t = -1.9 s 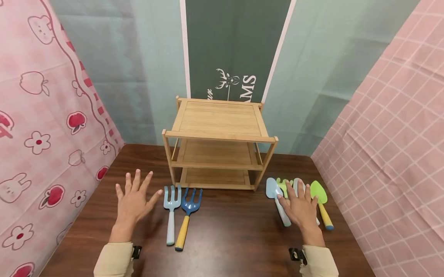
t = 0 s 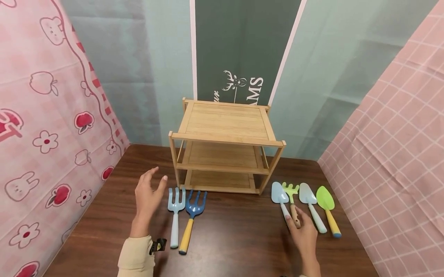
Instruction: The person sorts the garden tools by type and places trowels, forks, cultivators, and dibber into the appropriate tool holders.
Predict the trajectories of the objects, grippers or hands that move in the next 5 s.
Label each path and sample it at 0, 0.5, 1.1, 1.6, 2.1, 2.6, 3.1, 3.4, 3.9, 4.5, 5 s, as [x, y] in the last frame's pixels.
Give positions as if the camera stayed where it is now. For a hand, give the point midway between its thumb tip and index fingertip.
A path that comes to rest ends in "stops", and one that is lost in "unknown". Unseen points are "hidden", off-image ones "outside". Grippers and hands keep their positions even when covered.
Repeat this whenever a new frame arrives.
light blue trowel with broad blade: [282, 204] [282, 204] [282, 204] [283, 204] [283, 204] [283, 205] [284, 206] [286, 204] [287, 201] [297, 191] [302, 177]
left hand: [163, 174] [165, 167] [172, 153] [173, 145] [173, 140] [175, 135] stops
right hand: [299, 214] [302, 221] [307, 225] [303, 225] [299, 226] [303, 226] [303, 223] [304, 220] [306, 218] [316, 211] [323, 200]

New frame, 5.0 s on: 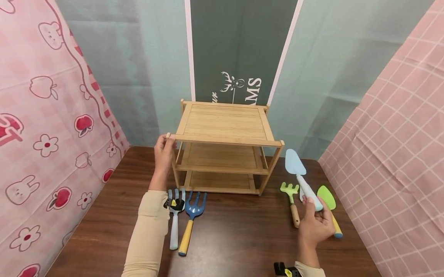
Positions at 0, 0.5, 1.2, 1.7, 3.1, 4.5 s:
light blue trowel with broad blade: [300, 177] [301, 163] [295, 147] [285, 138] [260, 120] [256, 120]
right hand: [322, 200] [324, 187] [316, 170] [305, 155] [277, 124] [270, 135]

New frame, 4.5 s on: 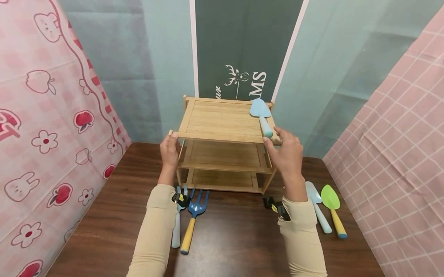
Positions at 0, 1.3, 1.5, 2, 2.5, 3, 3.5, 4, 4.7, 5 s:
right hand: [276, 133] [285, 175] [288, 183] [290, 201] [301, 213] [308, 216] [312, 217] [307, 220] [313, 220] [316, 218]

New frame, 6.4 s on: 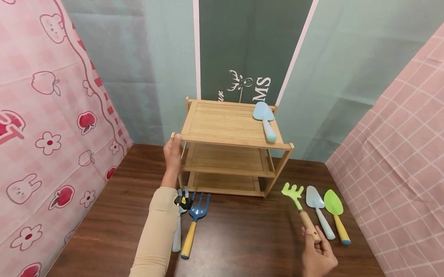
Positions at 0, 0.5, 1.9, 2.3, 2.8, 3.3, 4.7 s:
green cultivator with wooden handle: [301, 211] [300, 209] [285, 191] [276, 189] [267, 176] [266, 164] [261, 159]
right hand: [321, 232] [322, 232] [303, 215] [293, 211] [283, 196] [280, 180] [268, 168]

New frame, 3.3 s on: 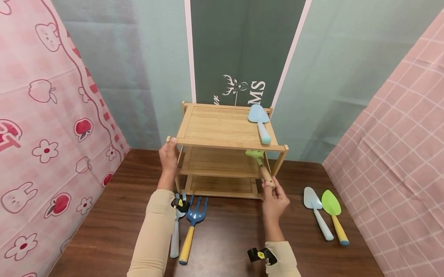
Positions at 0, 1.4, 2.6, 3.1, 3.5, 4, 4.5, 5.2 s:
green cultivator with wooden handle: [262, 166] [257, 161] stops
right hand: [276, 181] [264, 170] [265, 188] [271, 203] [282, 210] [292, 218] [309, 227] [331, 226]

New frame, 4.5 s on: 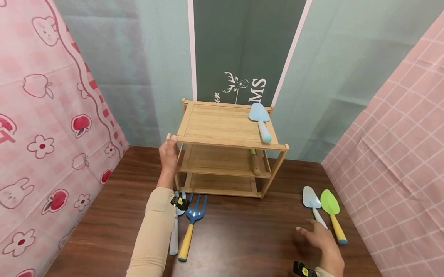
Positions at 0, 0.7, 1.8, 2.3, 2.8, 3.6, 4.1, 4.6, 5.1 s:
pale blue-gray trowel with narrow blade: [314, 209] [314, 209] [314, 209] [315, 207] [318, 207] [319, 196] [318, 186] [317, 176] [312, 164]
right hand: [308, 226] [330, 226] [330, 230] [333, 226] [336, 226] [340, 219] [341, 210] [340, 203] [336, 193]

